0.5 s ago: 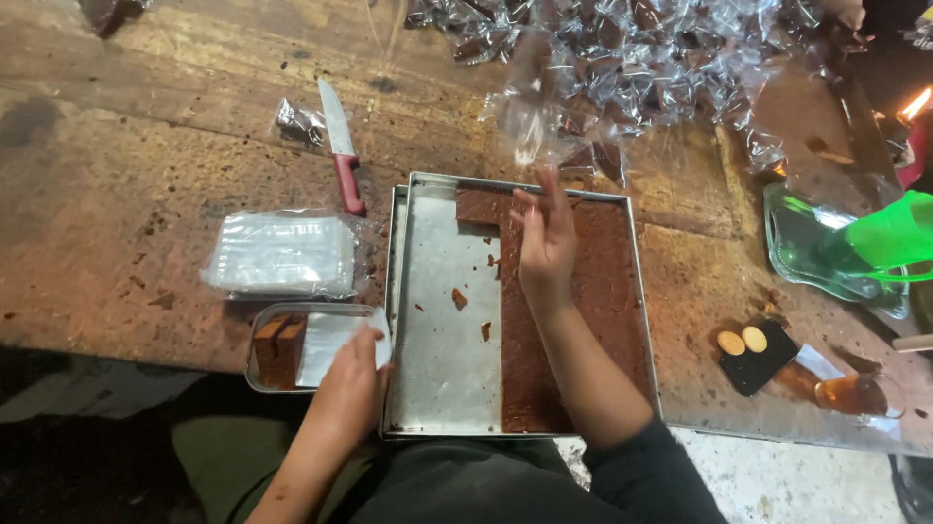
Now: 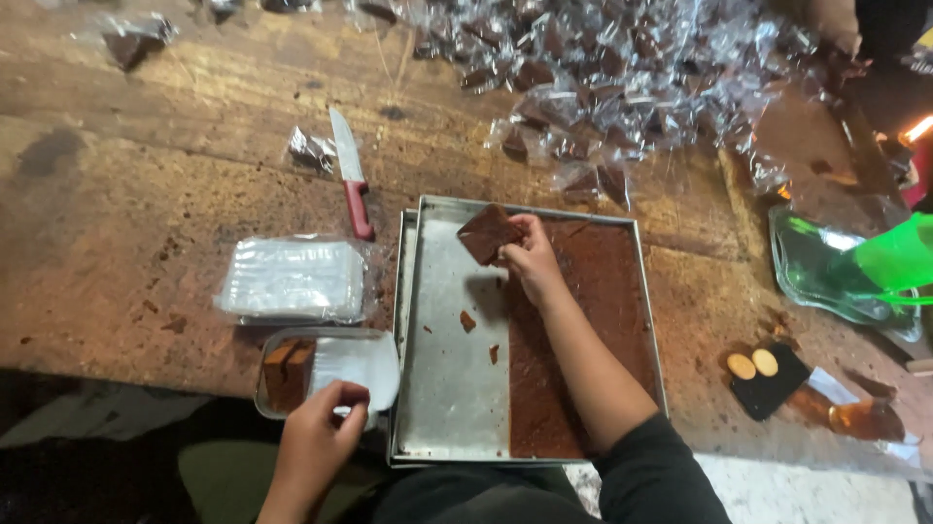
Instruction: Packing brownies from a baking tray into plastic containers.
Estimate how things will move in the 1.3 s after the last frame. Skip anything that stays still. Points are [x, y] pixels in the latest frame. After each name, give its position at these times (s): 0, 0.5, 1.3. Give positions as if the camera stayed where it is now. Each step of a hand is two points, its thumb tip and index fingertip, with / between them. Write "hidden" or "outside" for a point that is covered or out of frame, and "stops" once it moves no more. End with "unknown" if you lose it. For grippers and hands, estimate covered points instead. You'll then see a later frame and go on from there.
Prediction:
triangular brownie piece: [494, 226] [451, 327] hidden
triangular brownie piece: [481, 242] [448, 367] [438, 376]
left hand: [360, 410]/[368, 403] [389, 388]/[400, 345] [384, 406]/[379, 393]
right hand: [501, 251]/[505, 229] [478, 345]/[459, 322] [452, 380]/[426, 339]

